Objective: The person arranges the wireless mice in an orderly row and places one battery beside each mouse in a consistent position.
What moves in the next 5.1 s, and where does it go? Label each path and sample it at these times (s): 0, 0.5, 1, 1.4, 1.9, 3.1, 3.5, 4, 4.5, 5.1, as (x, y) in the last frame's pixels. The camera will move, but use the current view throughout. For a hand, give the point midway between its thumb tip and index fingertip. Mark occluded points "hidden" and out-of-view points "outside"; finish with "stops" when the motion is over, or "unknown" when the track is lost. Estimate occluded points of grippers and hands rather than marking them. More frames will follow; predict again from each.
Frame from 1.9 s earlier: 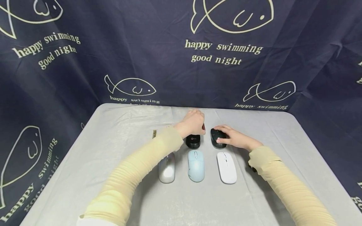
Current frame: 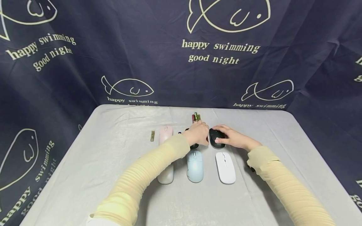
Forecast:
left hand: (211, 138) (211, 137) (208, 130) (203, 123) (198, 118) (197, 120) (197, 120) (198, 117) (197, 115) (194, 115)

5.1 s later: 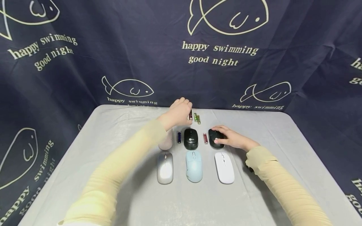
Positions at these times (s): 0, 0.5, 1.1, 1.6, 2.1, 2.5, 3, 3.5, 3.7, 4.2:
red battery: (191, 115) (185, 117) (175, 124) (163, 132) (149, 143) (146, 152) (148, 159) (148, 162) stops
left hand: (194, 116) (187, 119) (177, 125) (165, 133) (152, 145) (149, 153) (151, 161) (151, 164) stops

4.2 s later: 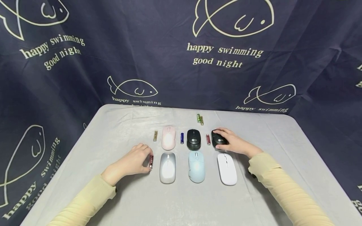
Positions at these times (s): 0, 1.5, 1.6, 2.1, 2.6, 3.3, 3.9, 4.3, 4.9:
left hand: (154, 164) (171, 129) (172, 125) (178, 114) (181, 108) (190, 109) (197, 110) (199, 114) (203, 119)

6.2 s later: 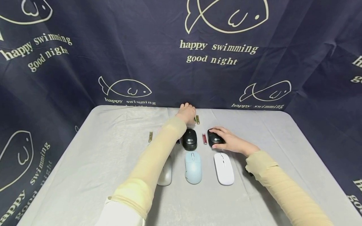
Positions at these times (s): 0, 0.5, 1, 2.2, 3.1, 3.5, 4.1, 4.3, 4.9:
green battery: (195, 118) (194, 116) (191, 114) (183, 125) (178, 153) (179, 162) (180, 165) stops
left hand: (198, 117) (197, 114) (195, 114) (185, 128) (182, 154) (182, 162) (182, 165) (182, 166) (183, 161)

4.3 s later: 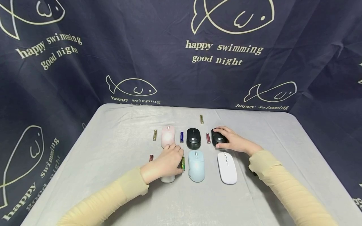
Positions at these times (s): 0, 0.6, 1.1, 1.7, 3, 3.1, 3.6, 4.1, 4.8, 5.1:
left hand: (186, 164) (187, 159) (194, 137) (204, 124) (209, 117) (208, 117) (206, 116) (205, 119) stops

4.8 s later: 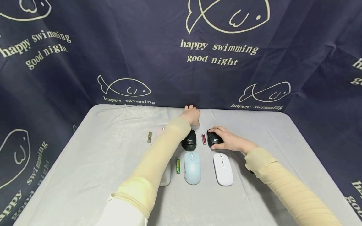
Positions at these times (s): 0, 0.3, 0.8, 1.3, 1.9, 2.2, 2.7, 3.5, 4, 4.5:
gold battery: (198, 119) (198, 119) (199, 119) (200, 116) (202, 117) (204, 120) (207, 129) (211, 156) (208, 165) (210, 172)
left hand: (202, 121) (202, 121) (203, 118) (203, 115) (206, 116) (208, 119) (212, 126) (216, 152) (215, 160) (214, 169)

